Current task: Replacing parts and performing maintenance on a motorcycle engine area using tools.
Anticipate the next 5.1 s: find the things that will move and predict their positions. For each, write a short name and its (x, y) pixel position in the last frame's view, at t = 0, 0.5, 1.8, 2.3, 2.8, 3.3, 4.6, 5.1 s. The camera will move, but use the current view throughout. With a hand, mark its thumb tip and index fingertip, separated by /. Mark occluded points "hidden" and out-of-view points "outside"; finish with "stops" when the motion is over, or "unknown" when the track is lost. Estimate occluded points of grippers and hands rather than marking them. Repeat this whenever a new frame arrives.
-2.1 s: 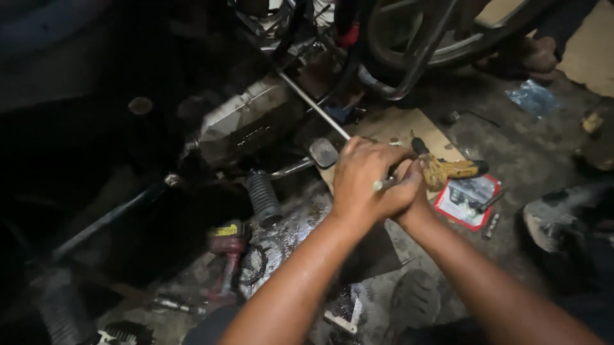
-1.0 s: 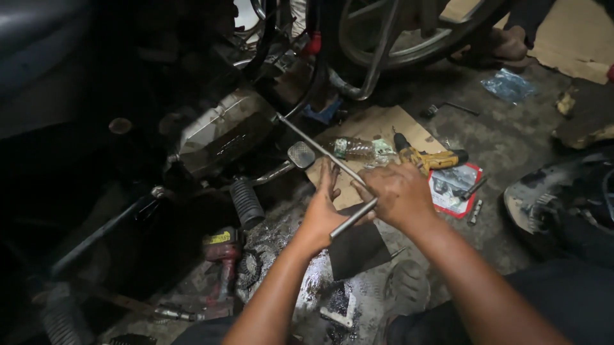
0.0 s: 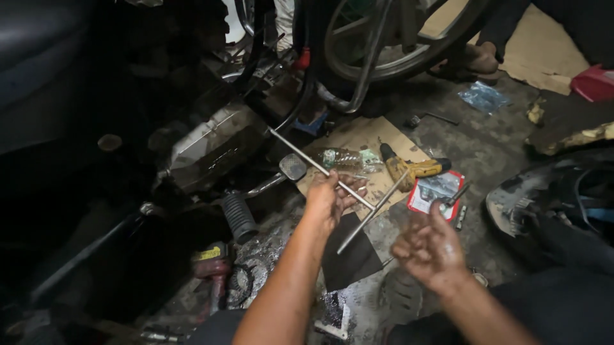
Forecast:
metal T-handle socket wrench: (331, 176) (329, 176) (334, 177) (328, 175) (327, 174) (330, 173) (333, 167) (340, 187)
left hand: (334, 170)/(340, 172) (321, 156)/(319, 156) (309, 146)/(305, 147) (313, 155)/(314, 149) (365, 211)/(373, 228) (373, 214)/(360, 218) (387, 197)/(385, 178) (311, 185)/(289, 167)
right hand: (436, 203)/(422, 229) (435, 217)/(413, 232) (442, 213)/(417, 223) (357, 198)/(352, 201) (360, 191)/(353, 204) (387, 191)/(408, 170) (370, 205)/(379, 210) (366, 217)/(371, 217)

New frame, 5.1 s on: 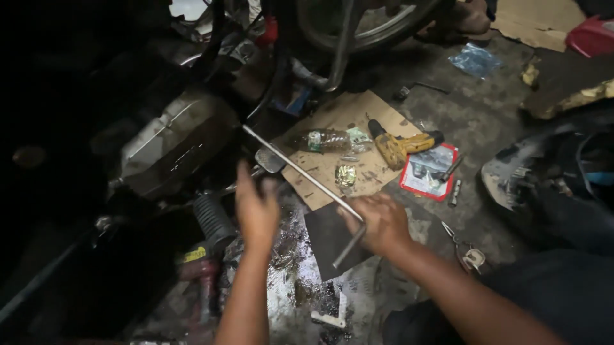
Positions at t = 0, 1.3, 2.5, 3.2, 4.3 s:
metal T-handle socket wrench: (309, 178) (277, 211) (278, 201) (278, 199) (277, 195)
left hand: (277, 179)/(251, 161) (234, 160)/(237, 153) (226, 146)/(226, 147) (227, 150)/(229, 148) (227, 149)/(227, 144)
right hand: (340, 209)/(347, 207) (304, 244)/(299, 220) (322, 231)/(306, 234) (308, 238)/(315, 233) (309, 235)/(314, 222)

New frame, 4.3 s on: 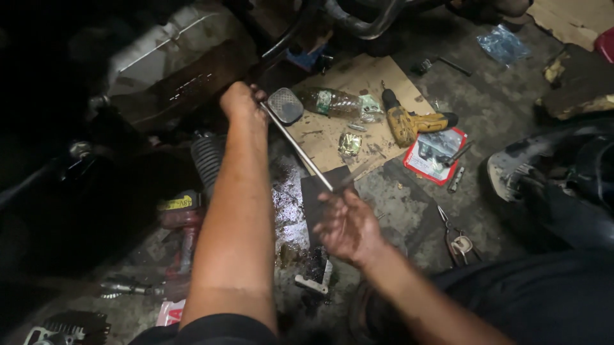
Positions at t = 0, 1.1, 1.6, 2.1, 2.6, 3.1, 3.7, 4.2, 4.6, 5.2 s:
metal T-handle socket wrench: (298, 149) (302, 153) (291, 151) (287, 145) (292, 152) (294, 152) (292, 150) stops
left hand: (246, 87)/(247, 80) (250, 93)/(253, 89) (250, 95)/(251, 88) (248, 94)/(251, 92) (248, 94)/(250, 91) (247, 91)/(248, 82) (242, 90)/(242, 85) (241, 94)/(240, 85) (239, 91)/(243, 87) (243, 92)/(246, 91)
right hand: (334, 198)/(339, 186) (330, 207)/(332, 170) (312, 184)/(312, 164) (310, 177)/(306, 159) (328, 170)/(321, 169) (347, 192)/(347, 189) (340, 197)/(334, 186) (335, 194)/(322, 201) (328, 194)/(329, 185) (325, 186)/(325, 202)

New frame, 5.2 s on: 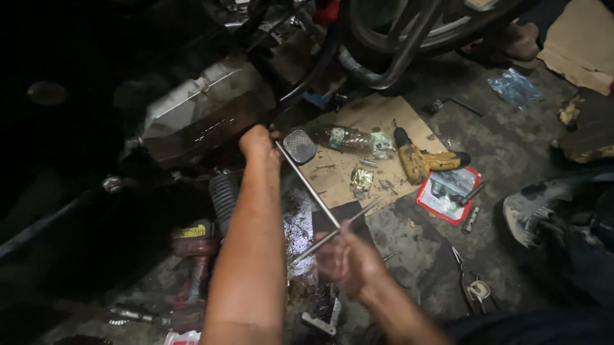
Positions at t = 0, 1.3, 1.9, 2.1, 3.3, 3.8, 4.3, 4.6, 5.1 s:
metal T-handle socket wrench: (307, 184) (305, 186) (309, 182) (311, 188) (317, 186) (321, 183) (310, 181) (320, 179) (317, 183)
left hand: (264, 125)/(267, 124) (268, 129)/(271, 126) (264, 132)/(266, 126) (264, 127)/(267, 124) (270, 129)/(270, 122) (276, 126)/(280, 128) (377, 247)/(378, 210) (390, 208)/(380, 207) (381, 211)/(374, 201)
right hand: (342, 224)/(342, 240) (322, 218)/(322, 197) (329, 211)/(329, 189) (353, 201)/(349, 194) (364, 215)/(369, 208) (334, 199)/(334, 193) (345, 213)/(336, 199) (352, 204)/(338, 200) (349, 201)/(334, 197)

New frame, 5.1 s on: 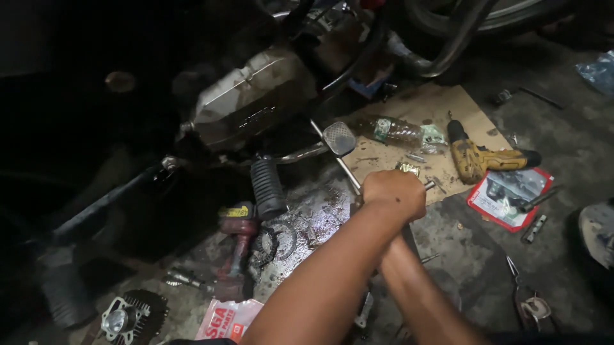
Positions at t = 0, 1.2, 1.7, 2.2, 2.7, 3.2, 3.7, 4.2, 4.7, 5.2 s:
metal T-handle socket wrench: (348, 173) (335, 184) (333, 178) (335, 192) (336, 184) (341, 190) (340, 192) (339, 192) stops
left hand: (411, 205)/(405, 195) (359, 230)/(330, 167) (340, 194)/(330, 180) (345, 188)/(353, 194) (342, 183)/(350, 189) (343, 179)/(348, 185) (341, 183)/(346, 187) (337, 175)/(344, 182) (334, 173)/(339, 179) (332, 171)/(326, 169)
right hand: (382, 193)/(366, 189) (354, 213)/(353, 194) (351, 208)/(349, 191) (380, 211)/(373, 213) (403, 294)/(364, 228) (361, 268)/(359, 212) (383, 234)/(374, 230) (357, 257)/(366, 222) (377, 244)/(387, 231) (379, 263)/(381, 248)

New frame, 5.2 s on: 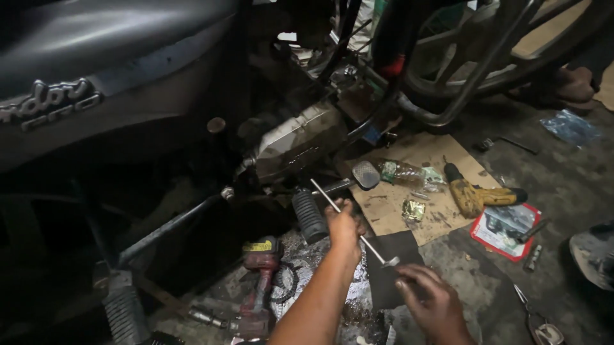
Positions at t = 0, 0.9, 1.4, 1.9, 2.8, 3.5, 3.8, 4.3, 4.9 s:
metal T-handle socket wrench: (353, 226) (355, 228) (356, 225) (354, 224) (352, 221) (355, 215) (361, 213) (349, 214) (350, 212)
left hand: (348, 203)/(341, 201) (350, 194)/(334, 190) (356, 201)/(354, 206) (344, 201)/(380, 220) (343, 186)/(350, 200) (357, 195)/(354, 196) (390, 276)/(365, 213) (405, 250)/(393, 247) (407, 242)/(397, 233)
right hand: (402, 283)/(402, 270) (390, 272)/(395, 251) (389, 258)/(388, 252) (391, 258)/(385, 262) (409, 249)/(380, 264) (365, 245)/(376, 241) (370, 233)/(368, 234) (366, 251)/(355, 252) (364, 238)/(357, 242)

